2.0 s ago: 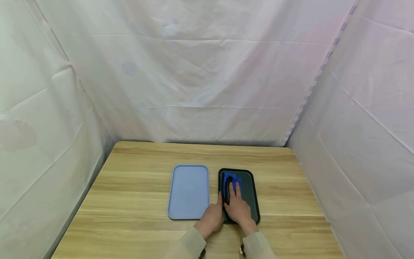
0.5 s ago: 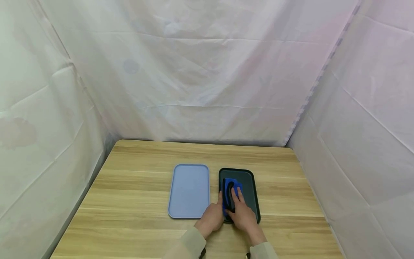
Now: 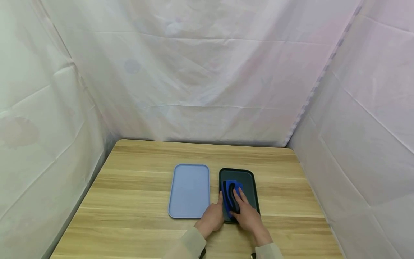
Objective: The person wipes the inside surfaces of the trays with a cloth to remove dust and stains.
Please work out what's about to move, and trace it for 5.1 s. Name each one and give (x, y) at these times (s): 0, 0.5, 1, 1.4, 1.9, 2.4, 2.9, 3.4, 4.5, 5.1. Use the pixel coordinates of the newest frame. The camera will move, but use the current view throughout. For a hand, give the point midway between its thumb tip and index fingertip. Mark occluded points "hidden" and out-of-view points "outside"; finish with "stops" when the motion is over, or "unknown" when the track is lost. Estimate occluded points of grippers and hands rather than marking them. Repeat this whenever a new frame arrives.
blue cloth with black trim: (233, 196) (234, 197) (238, 197) (241, 197) (243, 196) (243, 194) (243, 192) (243, 188) (243, 185) (240, 185)
right hand: (232, 202) (235, 204) (239, 203) (242, 203) (243, 200) (243, 197) (243, 195) (243, 191) (239, 187) (236, 187)

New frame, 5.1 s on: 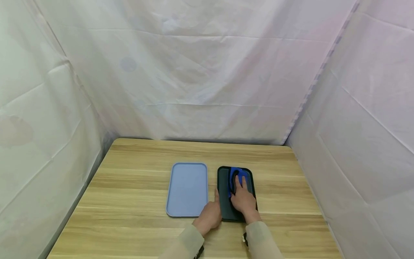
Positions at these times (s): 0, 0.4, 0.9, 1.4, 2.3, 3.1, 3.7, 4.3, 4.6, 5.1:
blue cloth with black trim: (238, 183) (236, 182) (233, 182) (230, 182) (229, 182) (230, 187) (230, 191) (230, 193) stops
right hand: (233, 185) (231, 185) (228, 185) (226, 185) (225, 186) (226, 192) (226, 197) (227, 199) stops

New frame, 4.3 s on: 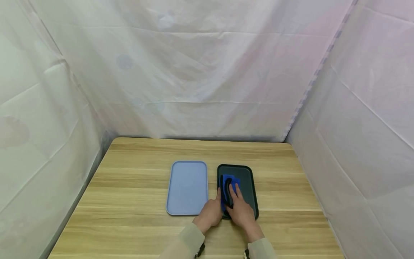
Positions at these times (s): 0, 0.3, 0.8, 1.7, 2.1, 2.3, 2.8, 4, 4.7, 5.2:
blue cloth with black trim: (230, 191) (230, 192) (231, 192) (236, 193) (239, 192) (241, 191) (241, 189) (241, 182) (239, 180) (235, 180)
right hand: (227, 197) (228, 197) (230, 198) (238, 199) (240, 197) (240, 196) (239, 193) (238, 184) (235, 182) (231, 182)

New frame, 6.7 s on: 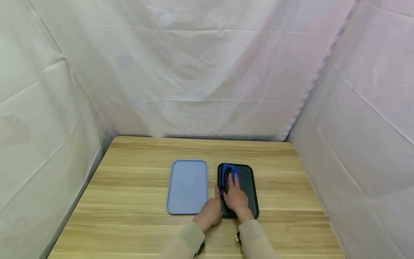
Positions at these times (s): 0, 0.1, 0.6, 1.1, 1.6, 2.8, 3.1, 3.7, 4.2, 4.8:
blue cloth with black trim: (230, 179) (230, 180) (230, 182) (230, 183) (230, 186) (230, 190) (230, 190) (235, 191) (237, 191) (240, 191)
right hand: (226, 183) (226, 184) (226, 186) (226, 189) (226, 191) (229, 196) (230, 196) (234, 196) (237, 196) (240, 196)

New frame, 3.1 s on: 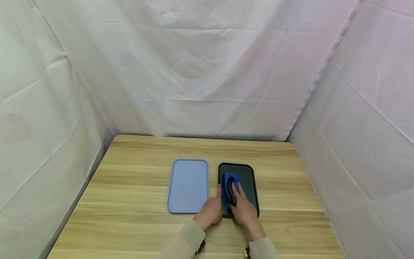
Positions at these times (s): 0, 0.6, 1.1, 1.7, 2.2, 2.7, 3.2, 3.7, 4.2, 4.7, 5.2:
blue cloth with black trim: (231, 190) (235, 191) (238, 191) (241, 191) (241, 190) (240, 190) (240, 188) (248, 183) (263, 179) (270, 178) (269, 178)
right hand: (230, 195) (235, 196) (238, 195) (241, 196) (241, 195) (241, 194) (242, 192) (251, 186) (266, 182) (271, 182) (264, 181)

